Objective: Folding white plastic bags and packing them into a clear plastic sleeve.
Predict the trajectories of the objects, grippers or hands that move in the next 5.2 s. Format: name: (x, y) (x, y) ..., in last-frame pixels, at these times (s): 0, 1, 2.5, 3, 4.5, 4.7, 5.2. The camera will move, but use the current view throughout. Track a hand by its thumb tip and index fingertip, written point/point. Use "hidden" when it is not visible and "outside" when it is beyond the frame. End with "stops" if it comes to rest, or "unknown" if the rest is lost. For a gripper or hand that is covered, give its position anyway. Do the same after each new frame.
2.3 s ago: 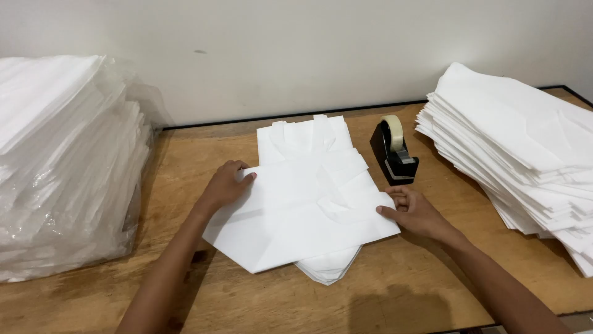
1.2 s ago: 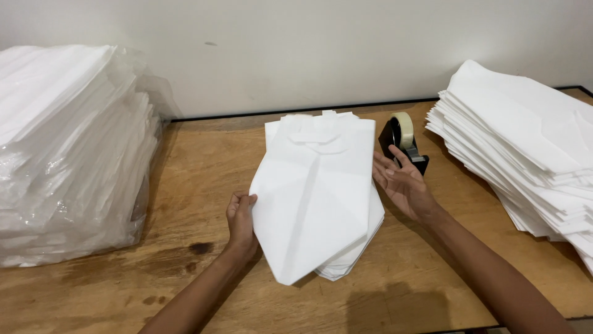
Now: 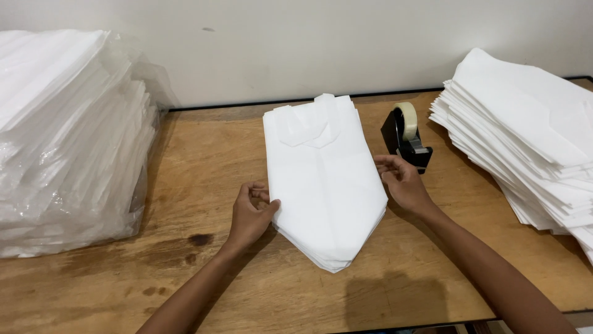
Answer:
white bag with handles: (322, 184) (320, 187) (344, 246) stops
white bag with handles: (533, 104) (533, 104) (533, 104) (554, 111) (302, 165) (299, 183) (309, 187)
left hand: (276, 200)/(264, 188) (274, 229)/(271, 184) (456, 143)/(477, 122) (480, 141)/(513, 129) (319, 198)/(330, 194) (305, 212)/(319, 214) (296, 179)/(297, 164)
right hand: (383, 173)/(374, 157) (374, 230)/(374, 183) (532, 180)/(545, 162) (541, 189)/(562, 159) (393, 184)/(378, 168) (395, 201)/(369, 187) (398, 215)/(378, 193)

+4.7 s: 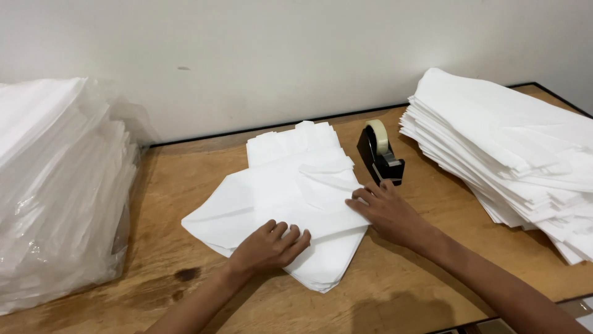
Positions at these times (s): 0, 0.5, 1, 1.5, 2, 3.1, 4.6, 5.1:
white bag with handles: (283, 204) (291, 207) (292, 207) (290, 200) (299, 206) (298, 204) (310, 268) (310, 268)
white bag with handles: (510, 121) (510, 121) (510, 121) (510, 121) (510, 121) (510, 121) (510, 121) (521, 118)
left hand: (290, 232)/(303, 233) (279, 201)/(278, 186) (275, 187)/(263, 160) (246, 169)/(245, 163) (256, 208)/(247, 198) (260, 226)/(248, 201) (414, 153)/(426, 143) (445, 151)/(462, 138)
right hand: (375, 213)/(349, 202) (378, 226)/(358, 206) (365, 208)/(371, 195) (373, 160)/(380, 145) (334, 184)/(340, 163) (344, 187)/(352, 174) (472, 177)/(476, 161) (498, 187)/(520, 159)

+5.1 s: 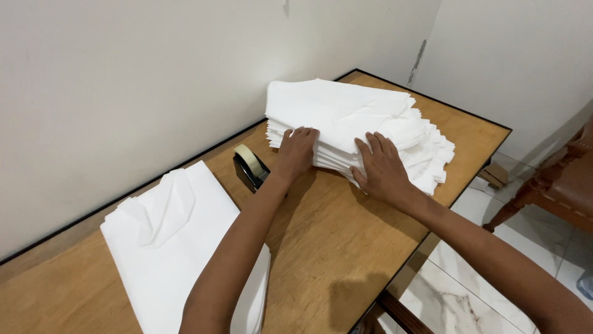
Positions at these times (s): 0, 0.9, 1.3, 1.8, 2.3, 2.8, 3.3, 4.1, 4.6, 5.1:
white bag with handles: (341, 111) (196, 161) (132, 270) (158, 288) (177, 278) (174, 292) (173, 284) (196, 268) (160, 298) (173, 289)
left hand: (309, 152)/(316, 136) (268, 155)/(271, 156) (185, 285)/(203, 269) (196, 322)/(197, 297) (89, 318)/(69, 309) (70, 331)/(67, 320) outside/(103, 327) outside outside/(112, 311) outside/(119, 311)
right hand: (353, 170)/(357, 141) (316, 172)/(311, 152) (248, 224)/(227, 220) (279, 244)/(246, 244) (250, 234)/(255, 218) (257, 232)/(253, 212) (237, 188)/(232, 164) (173, 182)/(190, 152) (240, 281)/(234, 218) (268, 292)/(242, 224)

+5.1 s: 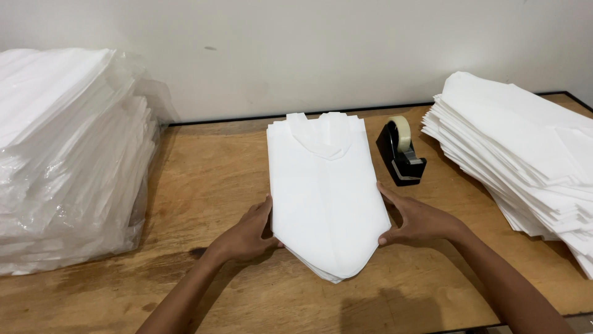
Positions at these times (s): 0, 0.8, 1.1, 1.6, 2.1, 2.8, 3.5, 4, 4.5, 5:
white bag with handles: (327, 195) (344, 185) stops
white bag with handles: (524, 127) (524, 127) (524, 127) (524, 127) (535, 129) (449, 74) (302, 181) (315, 194) (308, 197) (309, 199)
left hand: (291, 245)/(273, 190) (297, 189)/(294, 172) (370, 167)/(373, 158) (485, 162)/(515, 134) (496, 156)/(510, 156) (493, 123)/(496, 130) (333, 228)/(341, 215) (239, 173)/(228, 161) (232, 184)/(233, 173) (242, 192)/(257, 171)
right hand: (379, 248)/(380, 181) (395, 212)/(391, 189) (453, 195)/(444, 182) (536, 188)/(556, 160) (532, 198)/(562, 175) (500, 176)/(497, 160) (386, 213)/(368, 193) (408, 196)/(395, 180) (396, 198)/(404, 185) (391, 150)/(387, 129)

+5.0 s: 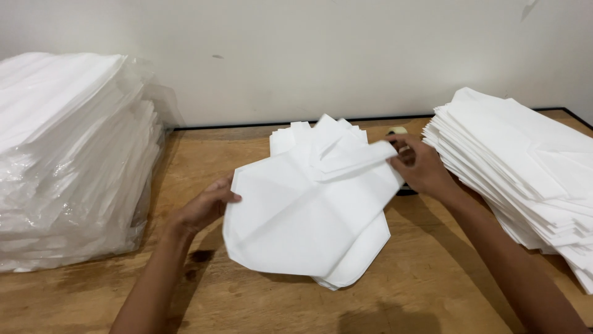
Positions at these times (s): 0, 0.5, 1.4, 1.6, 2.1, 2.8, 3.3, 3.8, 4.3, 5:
white bag with handles: (310, 204) (332, 205) (330, 203) (328, 202) (328, 201) (328, 199) stops
left hand: (245, 195)/(261, 176) (282, 258)/(247, 272) (283, 249)/(275, 198) (287, 252)/(275, 196) (312, 271)/(311, 234) (313, 274)/(321, 249) (315, 241)/(320, 237) (315, 231)/(312, 236) (314, 230)/(319, 232) (314, 237)/(311, 241)
right hand: (392, 159)/(388, 138) (363, 112)/(363, 98) (387, 236)/(378, 193) (385, 239)/(377, 196) (358, 271)/(347, 246) (350, 259)/(344, 258) (356, 237)/(351, 227) (353, 279)/(342, 262) (352, 258)/(346, 255) (355, 252)/(367, 239)

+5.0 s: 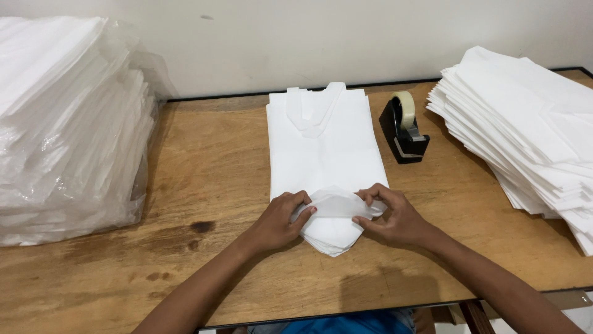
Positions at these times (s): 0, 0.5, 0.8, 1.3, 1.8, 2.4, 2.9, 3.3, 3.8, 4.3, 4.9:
left hand: (312, 208)/(310, 212) (310, 207)/(309, 204) (313, 209)/(315, 211) (315, 220)/(313, 210) (314, 210)/(315, 208) (316, 212)/(317, 208) (323, 225)/(316, 208) (316, 213)/(314, 207) (314, 205)/(311, 202) (315, 199)/(310, 200) (318, 207)/(312, 204)
right hand: (354, 222)/(366, 209) (361, 235)/(348, 231) (355, 227)/(347, 223) (354, 218)/(350, 216) (357, 239)/(349, 234) (353, 225)/(350, 220) (351, 219)/(348, 216) (354, 241)/(353, 230) (351, 234)/(343, 235) (351, 221)/(346, 219) (349, 204)/(347, 205)

